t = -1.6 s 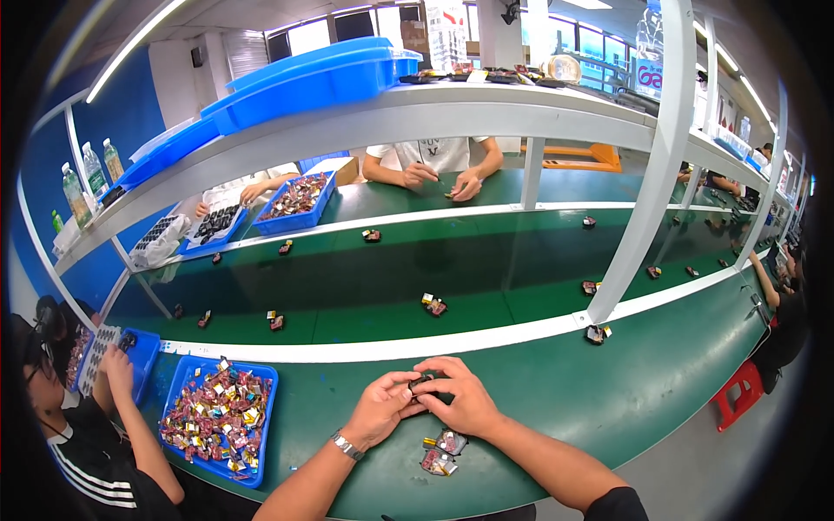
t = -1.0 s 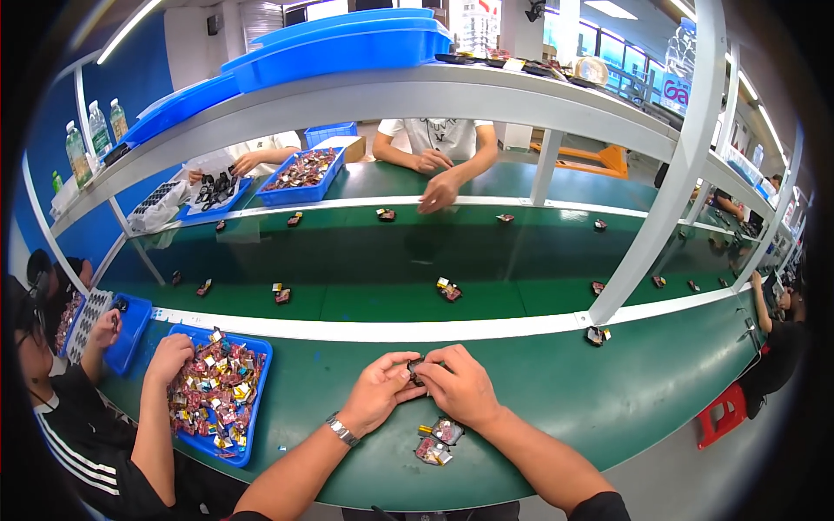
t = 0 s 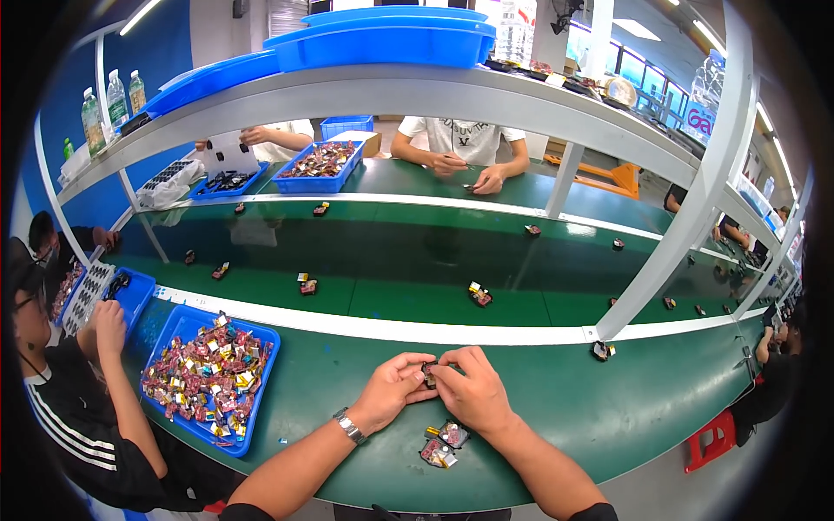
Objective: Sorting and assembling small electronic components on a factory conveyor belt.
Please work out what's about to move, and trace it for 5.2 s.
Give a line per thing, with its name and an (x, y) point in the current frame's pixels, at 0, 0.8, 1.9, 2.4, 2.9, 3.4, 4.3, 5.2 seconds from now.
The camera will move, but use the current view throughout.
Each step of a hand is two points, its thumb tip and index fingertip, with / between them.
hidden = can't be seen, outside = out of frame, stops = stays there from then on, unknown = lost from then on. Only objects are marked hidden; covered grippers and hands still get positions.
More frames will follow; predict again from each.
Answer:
black casing with red circuit board and battery: (429, 375) (432, 379) (494, 302) stops
black casing with red circuit board and battery: (481, 296) (481, 296) (516, 296) (485, 334) (441, 380) (439, 374) (441, 376) (445, 383)
left hand: (424, 373)/(431, 361) (422, 374)/(428, 362) (418, 367)/(428, 360) (410, 363)/(422, 361) (424, 374)/(436, 359) (422, 376)/(431, 358) (422, 378)/(433, 361) (428, 390)/(437, 366)
right hand: (442, 379)/(436, 371) (439, 379)/(432, 371) (502, 304)/(522, 286) (478, 349)/(487, 316) (440, 389)/(442, 363) (444, 382)/(435, 368) (444, 383)/(439, 373) (439, 387)/(440, 380)

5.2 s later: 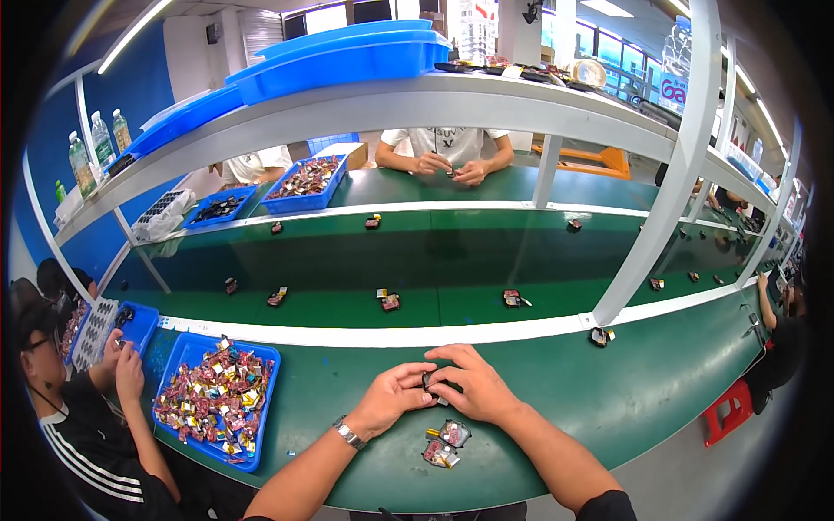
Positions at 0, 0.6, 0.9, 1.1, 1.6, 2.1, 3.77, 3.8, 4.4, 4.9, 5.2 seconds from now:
black casing with red circuit board and battery: (429, 384) (440, 383) (441, 382) (441, 381) (444, 380) (446, 380) (420, 382) (420, 382) (428, 386) (423, 388) (443, 319)
left hand: (427, 392)/(435, 369) (424, 386)/(433, 370) (422, 386)/(431, 370) (420, 386)/(430, 371) (417, 385)/(426, 372) (419, 384)/(428, 371) (422, 378)/(429, 364) stops
right hand: (437, 389)/(437, 382) (437, 394)/(434, 386) (434, 394)/(429, 384) (434, 395)/(429, 385) (433, 394)/(428, 383) (432, 392)/(424, 383) (438, 384)/(434, 378) (437, 384)/(434, 377) (438, 377)/(437, 367) (433, 375)/(435, 365) (459, 307)/(463, 303)

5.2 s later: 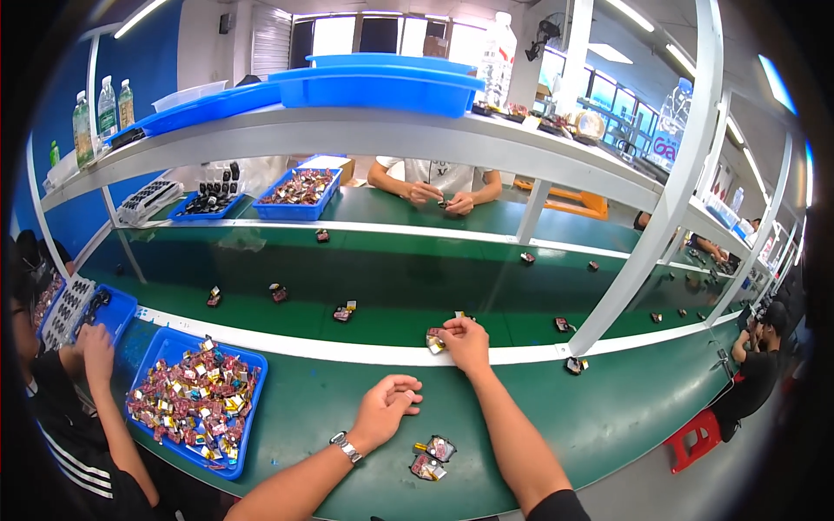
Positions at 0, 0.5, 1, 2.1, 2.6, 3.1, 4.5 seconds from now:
black casing with red circuit board and battery: (437, 340) (549, 325) stops
black casing with red circuit board and battery: (465, 318) (474, 323) (414, 404) (424, 394) stops
right hand: (440, 331)/(444, 328) (470, 328)/(491, 315) (422, 411)/(419, 370) (421, 404)/(420, 396) (421, 406)/(421, 399) (418, 406)/(418, 399) (408, 406)/(405, 396)

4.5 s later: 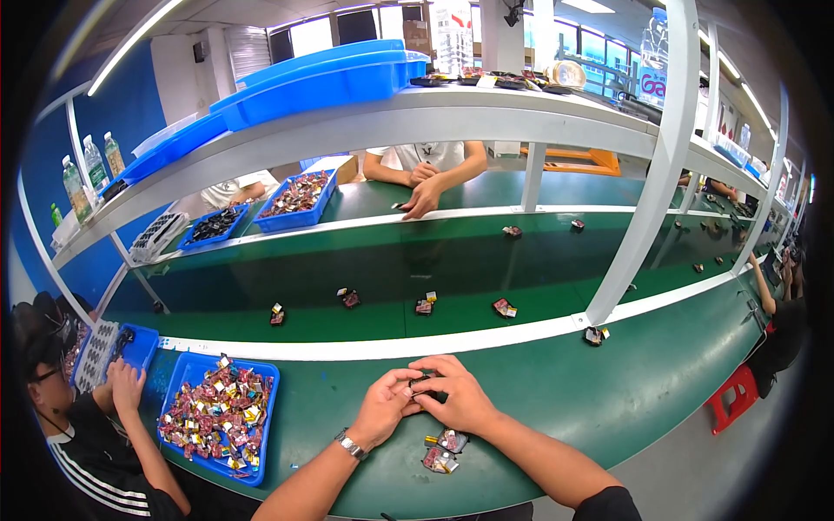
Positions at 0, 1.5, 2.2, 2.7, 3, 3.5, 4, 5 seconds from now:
black casing with red circuit board and battery: (421, 388) (411, 389) (403, 388) (408, 392) (407, 386) (425, 324) (450, 310) (450, 310)
black casing with red circuit board and battery: (425, 305) (425, 305) (425, 305) (425, 305) (425, 305) (425, 305) (478, 301) (402, 400)
right hand: (419, 398)/(415, 389) (430, 390)/(424, 384) (430, 390)/(428, 383) (426, 390)/(426, 385) (417, 399)/(414, 382) (436, 326)/(441, 313) (486, 304)/(510, 293) (444, 404)/(435, 388)

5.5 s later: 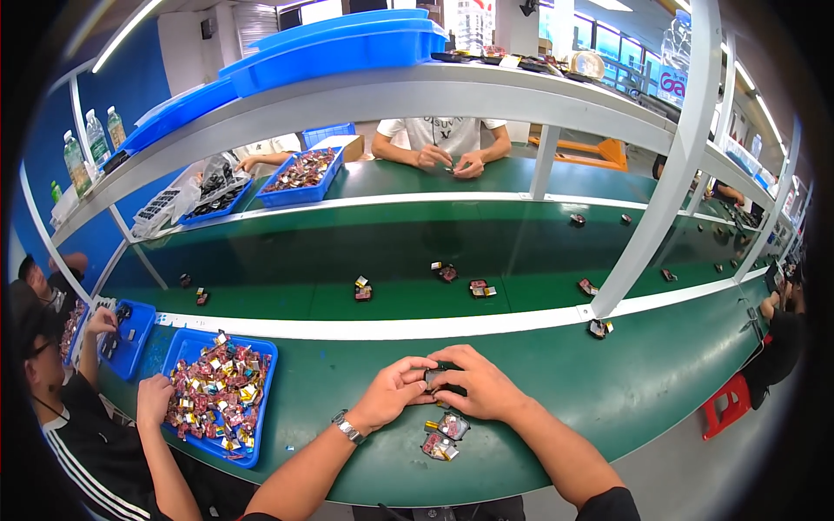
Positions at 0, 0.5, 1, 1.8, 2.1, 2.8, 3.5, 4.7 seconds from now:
black casing with red circuit board and battery: (434, 380) (440, 382) (449, 377) (450, 375) (451, 377) (429, 381) stops

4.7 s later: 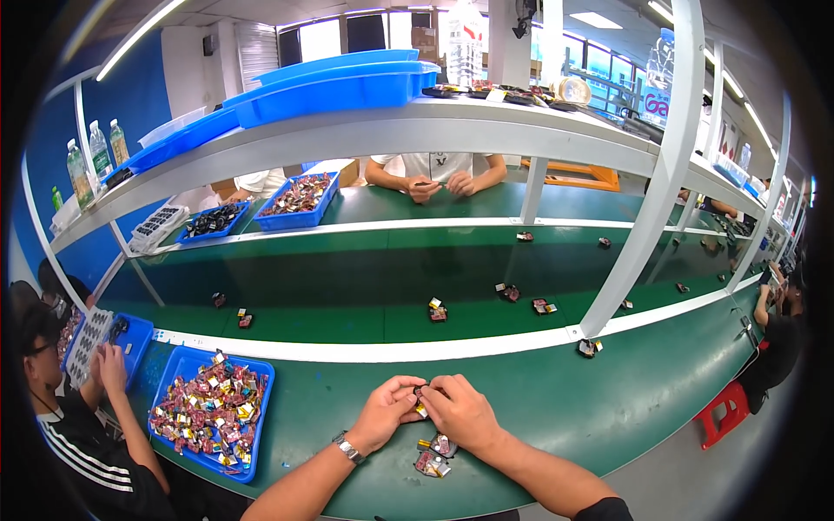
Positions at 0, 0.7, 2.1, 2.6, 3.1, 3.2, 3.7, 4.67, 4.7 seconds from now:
black casing with red circuit board and battery: (420, 400) (430, 393) (515, 316) stops
black casing with red circuit board and battery: (509, 293) (509, 293) (425, 393) (424, 400) hidden hidden hidden hidden hidden
black casing with red circuit board and battery: (438, 313) (438, 313) (438, 313) (482, 311) (425, 393) (416, 394) (415, 375) (394, 365) (396, 365)
left hand: (415, 396)/(422, 384) (411, 390)/(415, 378) (393, 378)/(397, 371) (393, 383)/(398, 373) (401, 378)/(418, 384) (406, 387)/(420, 383) (403, 388)/(413, 372) (408, 392)/(417, 379) (408, 393)/(417, 379)
right hand: (428, 401)/(426, 393) (430, 382)/(429, 371) (429, 405)/(429, 376) (477, 318)/(492, 306) (437, 398)/(422, 355) (435, 400)/(417, 364) (416, 396)/(421, 376) (427, 399)/(426, 390) (426, 399)/(426, 391)

